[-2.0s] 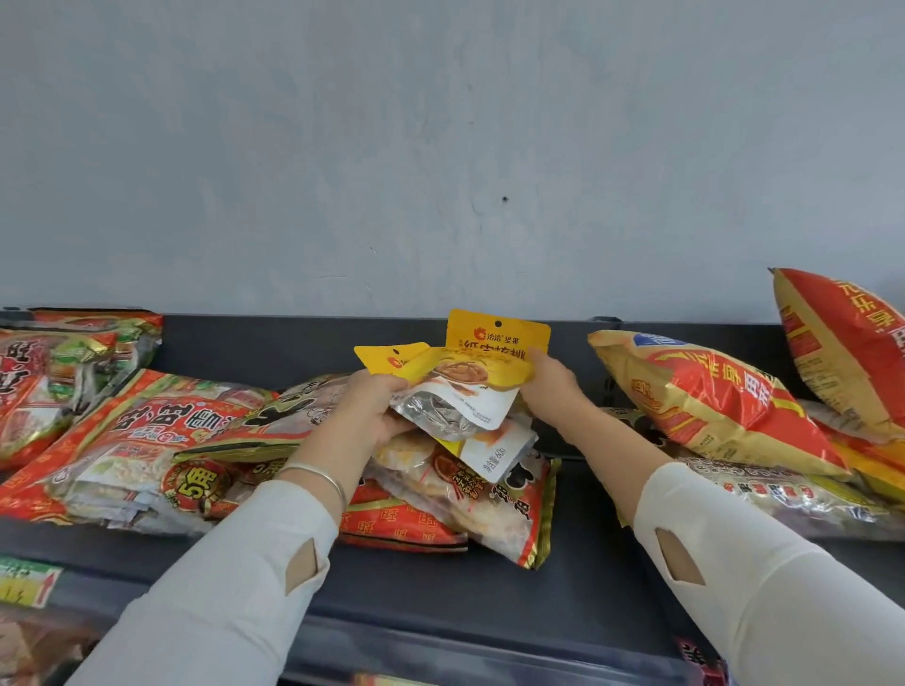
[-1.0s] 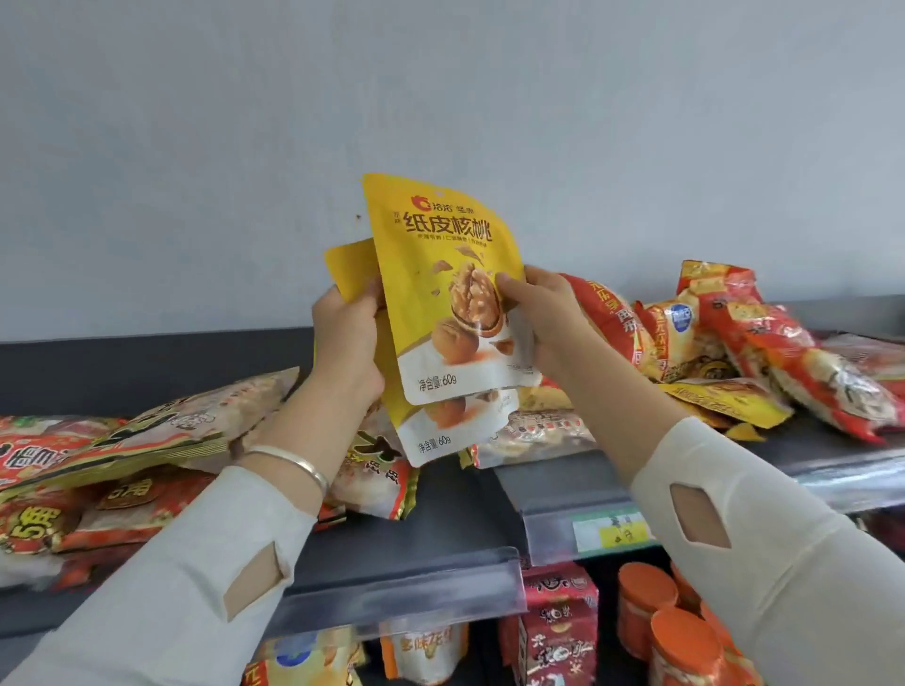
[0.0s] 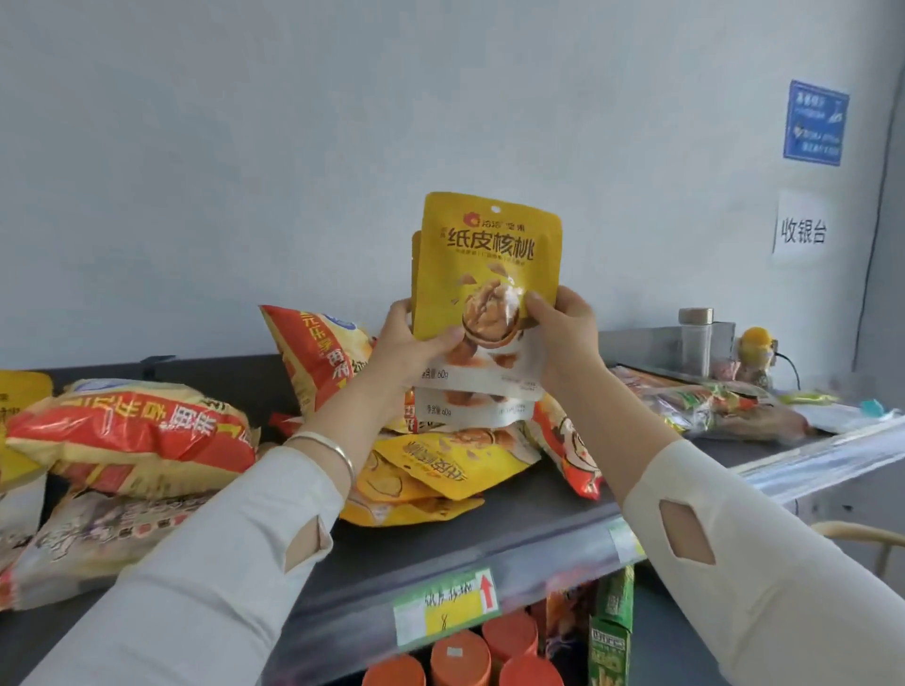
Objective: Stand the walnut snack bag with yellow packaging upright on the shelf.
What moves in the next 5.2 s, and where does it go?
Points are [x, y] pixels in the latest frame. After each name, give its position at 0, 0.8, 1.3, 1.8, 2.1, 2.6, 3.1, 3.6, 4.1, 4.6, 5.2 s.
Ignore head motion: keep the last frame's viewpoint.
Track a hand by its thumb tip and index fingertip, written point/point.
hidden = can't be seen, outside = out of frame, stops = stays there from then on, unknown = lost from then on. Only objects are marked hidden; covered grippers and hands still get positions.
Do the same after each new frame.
pair of yellow walnut pouches: [485, 304] [504, 345] [525, 342] [501, 381] [513, 396] [460, 429] [407, 423] [407, 423] [412, 430] [452, 415] [477, 415]
yellow walnut pouch: [455, 457] [482, 468] [497, 456] [479, 482] [483, 477] [490, 468] [497, 460] [489, 473] [486, 475] [495, 377] [495, 325]
left hand: [465, 327]/[432, 300] [499, 442]/[470, 441] [476, 380]/[441, 388] [459, 344]/[480, 366] [522, 364]/[448, 339] [498, 443]/[387, 394] [411, 434]/[314, 386] [412, 430]/[317, 382] [414, 439]/[338, 397] [458, 426]/[386, 383] [472, 419]/[411, 394]
right hand: [527, 302]/[526, 306] [547, 334]/[545, 345] [567, 343]/[572, 353] [537, 354]/[541, 360] [558, 375]/[553, 381] [480, 429]/[495, 389] [497, 499]/[456, 445] [454, 449]/[427, 433] [446, 423]/[434, 418] [502, 371]/[496, 370] [524, 350]/[498, 370]

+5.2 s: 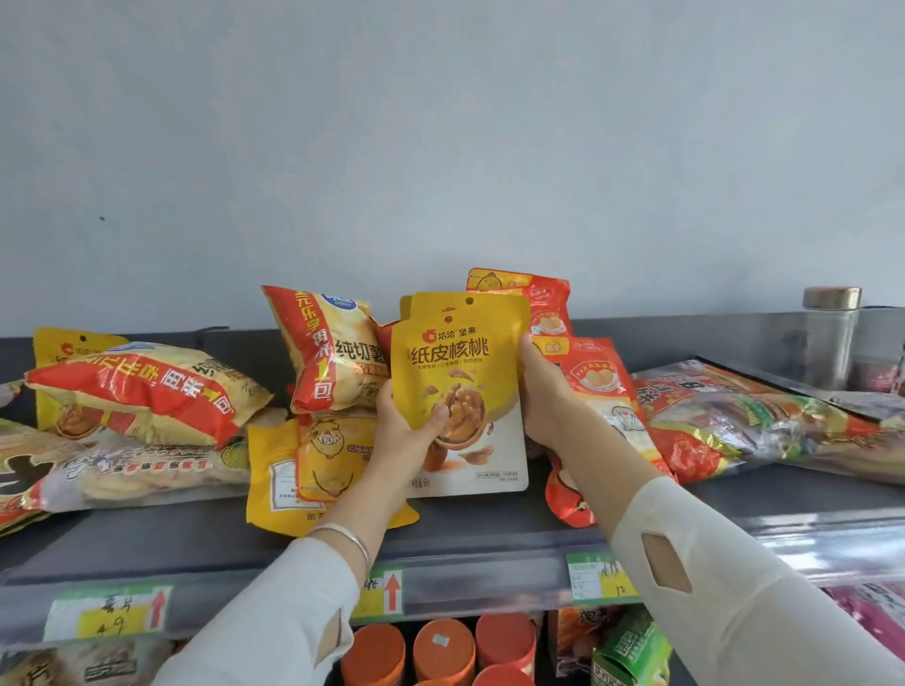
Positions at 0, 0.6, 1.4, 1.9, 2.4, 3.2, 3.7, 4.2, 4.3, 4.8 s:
pair of yellow walnut pouches: [460, 400] [461, 399] [429, 400] [357, 375] stops
yellow walnut pouch: [488, 303] [493, 298] [462, 298] [462, 298] [462, 298] [462, 298] [462, 298] hidden hidden hidden
yellow herbal walnut pouch: [304, 495] [304, 495] [304, 495] [304, 495] [292, 494] [285, 508] [280, 452] [286, 418] [340, 390] [459, 403]
red mini bun snack bag: [334, 453] [334, 453] [334, 453] [253, 456] [241, 435] [273, 463] stops
left hand: [446, 404]/[393, 373] [465, 434]/[388, 374] [342, 409]/[339, 384] [278, 424]/[281, 397] [282, 433]/[302, 409] [238, 519]/[305, 472] [252, 405]/[269, 404] [244, 341]/[240, 330] [313, 366]/[301, 336] [438, 464]/[402, 401]
right hand: [518, 332]/[489, 353] [468, 400]/[517, 332] [404, 429]/[389, 403] [294, 471]/[300, 437] [318, 427]/[315, 426] [322, 465]/[320, 473] [351, 375]/[327, 412] [376, 392]/[365, 403] [417, 373]/[408, 385] [500, 441]/[529, 382]

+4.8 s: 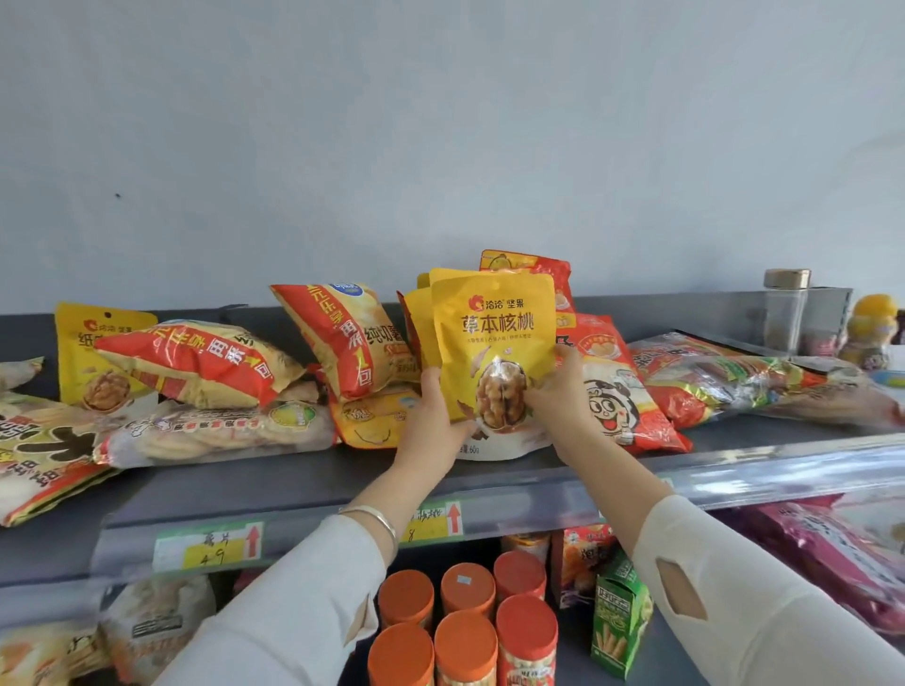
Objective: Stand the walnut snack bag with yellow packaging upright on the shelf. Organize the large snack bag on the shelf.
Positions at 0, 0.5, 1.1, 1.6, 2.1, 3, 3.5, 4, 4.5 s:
yellow herbal walnut pouch: [498, 365] [480, 372] [505, 362] [491, 363] stops
red mini bun snack bag: [373, 417] [373, 417] [373, 417] [371, 423] [305, 367] [348, 322] [330, 391] [340, 294] [605, 319]
left hand: [480, 417]/[444, 365] [433, 398]/[420, 369] [439, 396]/[435, 378] [354, 434]/[389, 402] [285, 341]/[293, 346] [321, 353]/[297, 329] [324, 394]/[292, 380] [341, 325]/[301, 300] [614, 372]/[559, 297]
right hand: [528, 398]/[549, 348] [525, 367]/[568, 312] [493, 397]/[480, 374] [398, 438]/[386, 417] [331, 359]/[350, 337] [356, 312]/[379, 304] [352, 351]/[382, 360] [352, 296]/[390, 267] [631, 300]/[641, 290]

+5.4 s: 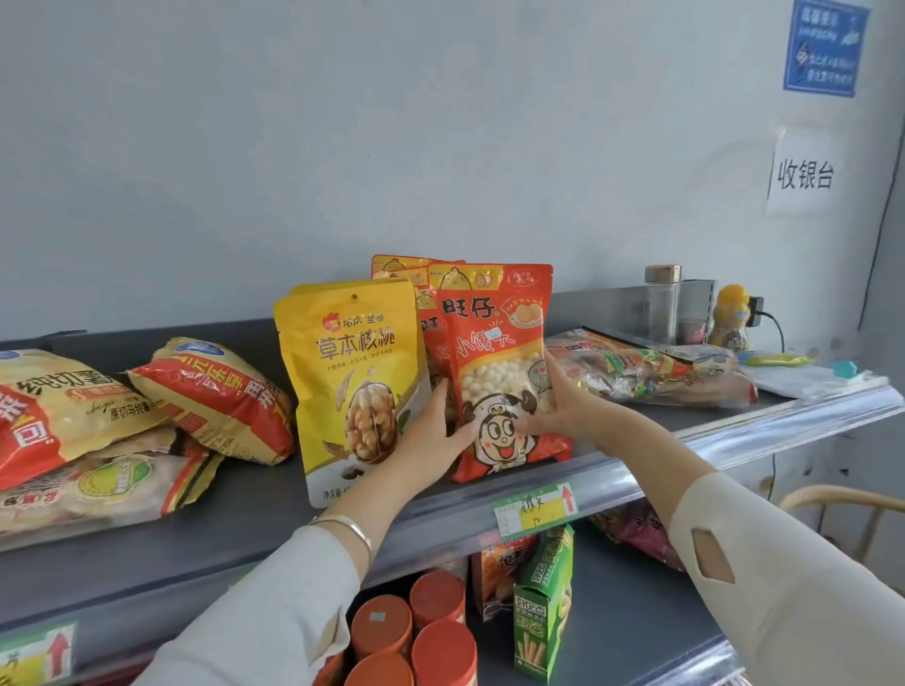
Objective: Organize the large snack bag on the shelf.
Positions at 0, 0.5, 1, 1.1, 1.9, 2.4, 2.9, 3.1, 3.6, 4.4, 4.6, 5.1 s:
pair of yellow walnut pouches: hidden hidden hidden hidden [290, 349] [227, 353] [225, 370] stops
yellow herbal walnut pouch: [356, 392] [356, 392] [346, 393] [346, 391] [345, 382] [285, 398] [299, 397] [295, 398] [292, 400] [310, 399] stops
yellow and red potato chip bag: [219, 399] [219, 399] [219, 399] [219, 399] [219, 399] [219, 399] [211, 371] [220, 381] [238, 382] [98, 420] [21, 437] [139, 334]
left hand: [488, 415]/[454, 371] [478, 430]/[442, 376] [312, 419]/[283, 387] [305, 420]/[255, 375] [342, 385]/[294, 336] [265, 372]/[257, 351] [217, 369]/[172, 361] [193, 355]/[133, 352] [199, 345]/[175, 338] outside outside outside
right hand: [512, 427]/[532, 343] [525, 399]/[546, 350] [353, 426]/[405, 362] [338, 413]/[408, 355] [365, 361]/[410, 355] [294, 395]/[341, 376] [313, 397]/[382, 349] [294, 402]/[378, 338] [289, 430]/[353, 352] [76, 448]/[108, 367] outside/[100, 353] [26, 344]/[160, 288]

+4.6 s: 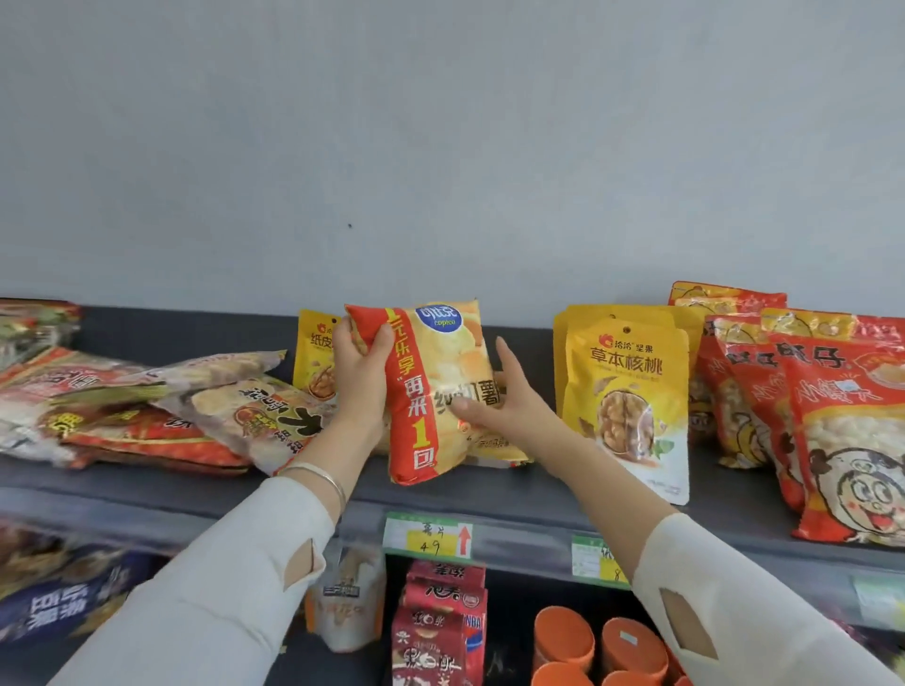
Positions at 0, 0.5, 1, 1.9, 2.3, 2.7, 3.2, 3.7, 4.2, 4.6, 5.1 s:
yellow and red potato chip bag: [431, 388] [483, 327] [473, 324] [435, 339] [459, 355] [468, 366] [469, 364] [465, 371] [460, 380] [453, 379] [448, 384]
yellow and red potato chip bag: [491, 436] [406, 372] [404, 348] [389, 300] [400, 303] [412, 306] [426, 309] [431, 309] [462, 314] [456, 314] [406, 334]
large rice cracker bag: [402, 431] [402, 431] [402, 431] [416, 432] [341, 439] [353, 445] [329, 430] [254, 419] [285, 433] [285, 433] [300, 448]
left hand: [391, 321]/[371, 315] [392, 355]/[346, 347] [410, 340]/[371, 336] [386, 407]/[378, 379] [284, 415]/[278, 391] [288, 427]/[266, 389] [442, 458]/[435, 407] [363, 424]/[382, 405] [441, 384]/[429, 379] [415, 381]/[402, 367] [307, 421]/[302, 392]
right hand: [446, 401]/[496, 339] [456, 327]/[527, 297] [464, 334]/[505, 308] [420, 358]/[480, 312] [437, 375]/[501, 332] [455, 393]/[518, 353] [481, 373]/[517, 351] [486, 369]/[511, 346] [482, 371]/[502, 362] [480, 361]/[494, 343] [316, 447]/[317, 432]

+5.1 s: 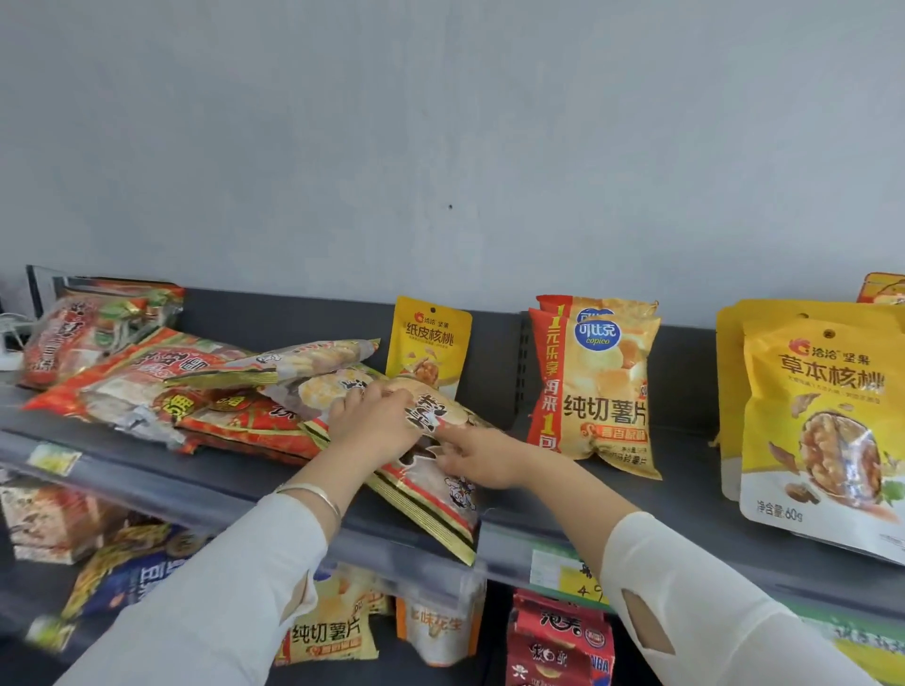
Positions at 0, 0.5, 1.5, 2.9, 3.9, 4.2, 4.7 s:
large rice cracker bag: [417, 453] [403, 447] [403, 293] [484, 300] [414, 357] stops
large rice cracker bag: [332, 392] [332, 392] [332, 392] [352, 342] [347, 344] [366, 344] [436, 355]
left hand: [421, 422]/[411, 389] [397, 413]/[390, 377] [359, 306]/[335, 266] [338, 305]/[346, 294] [358, 319]/[360, 294] [308, 294]/[333, 303] [397, 371]/[381, 332]
right hand: [436, 453]/[430, 435] [426, 448]/[454, 402] [435, 263]/[479, 276] [496, 305]/[533, 307] [334, 377]/[375, 335] [314, 341]/[379, 339] [476, 308]/[504, 307]

